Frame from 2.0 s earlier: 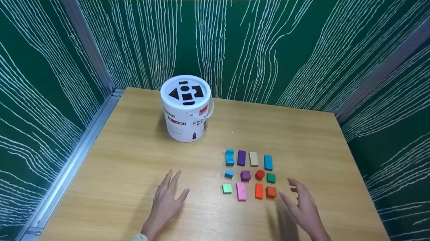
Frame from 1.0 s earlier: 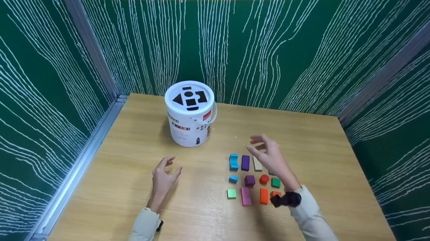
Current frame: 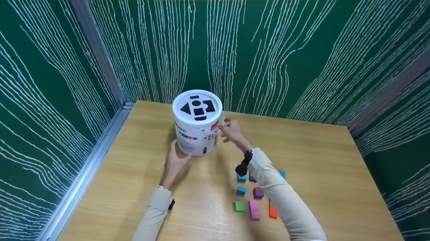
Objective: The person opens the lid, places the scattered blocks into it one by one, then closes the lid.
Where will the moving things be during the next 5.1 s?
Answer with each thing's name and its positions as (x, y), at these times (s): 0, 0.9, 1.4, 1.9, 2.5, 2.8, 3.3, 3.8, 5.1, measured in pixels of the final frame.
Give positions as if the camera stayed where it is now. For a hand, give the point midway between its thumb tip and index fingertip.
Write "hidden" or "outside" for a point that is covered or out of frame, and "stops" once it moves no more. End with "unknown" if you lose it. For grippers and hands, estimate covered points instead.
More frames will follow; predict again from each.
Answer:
white plastic toy bucket: (198, 131) (197, 130) (196, 129) (196, 129) (198, 129) (198, 133) (196, 163) (191, 186) (193, 188)
white shape-sorter lid: (198, 107) (198, 107) (198, 107) (195, 107) (196, 105) (196, 108) (192, 136) (189, 161) (193, 171)
left hand: (193, 145) (196, 141) (197, 139) (196, 137) (199, 138) (198, 141) (191, 172) (186, 198) (178, 184)
right hand: (230, 121) (228, 105) (212, 97) (208, 97) (208, 94) (209, 99) (205, 128) (200, 163) (222, 167)

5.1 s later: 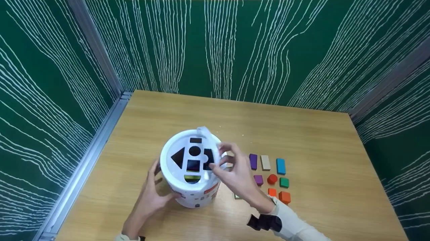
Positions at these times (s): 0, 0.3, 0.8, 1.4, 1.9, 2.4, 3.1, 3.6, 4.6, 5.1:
white shape-sorter lid: (192, 159) (192, 159) (192, 159) (194, 160) (194, 158) (194, 158) (202, 149) (238, 178) (303, 236) (315, 220)
right hand: (222, 156) (239, 158) (233, 167) (226, 171) (227, 170) (223, 176) (232, 170) (285, 184) (320, 212) unknown

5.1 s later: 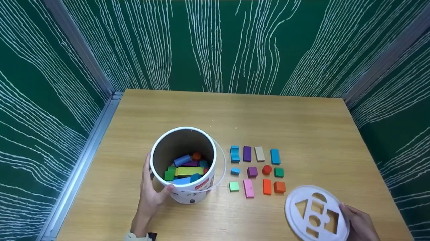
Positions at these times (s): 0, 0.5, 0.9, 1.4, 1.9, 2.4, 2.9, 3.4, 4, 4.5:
white shape-sorter lid: (310, 207) (320, 194) (323, 181) stops

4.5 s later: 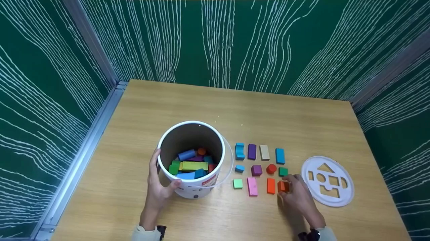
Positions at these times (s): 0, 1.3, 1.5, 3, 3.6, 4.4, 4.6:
orange cube block: (284, 187) (287, 197) (285, 199) (234, 198) (221, 181) (206, 161) (203, 159)
right hand: (289, 185) (292, 194) (290, 198) (238, 201) (225, 183) (211, 164) (208, 162)

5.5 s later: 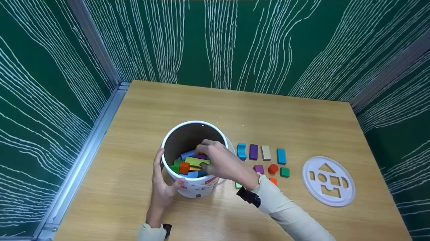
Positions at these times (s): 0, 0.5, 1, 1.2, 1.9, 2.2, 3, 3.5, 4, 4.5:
right hand: (205, 161) (208, 164) (215, 168) (217, 170) (233, 177) (238, 180) (240, 180) stops

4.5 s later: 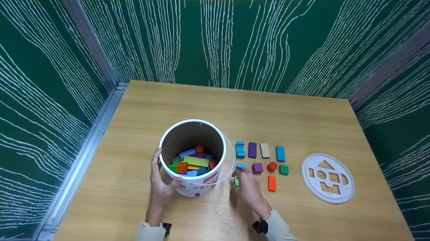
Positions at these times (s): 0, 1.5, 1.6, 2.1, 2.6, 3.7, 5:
light green square block: (236, 181) (233, 185) (232, 185) (232, 185) (234, 184) (243, 174) (232, 157)
right hand: (242, 179) (242, 185) (241, 185) (237, 183) (238, 183) (247, 175) (235, 158)

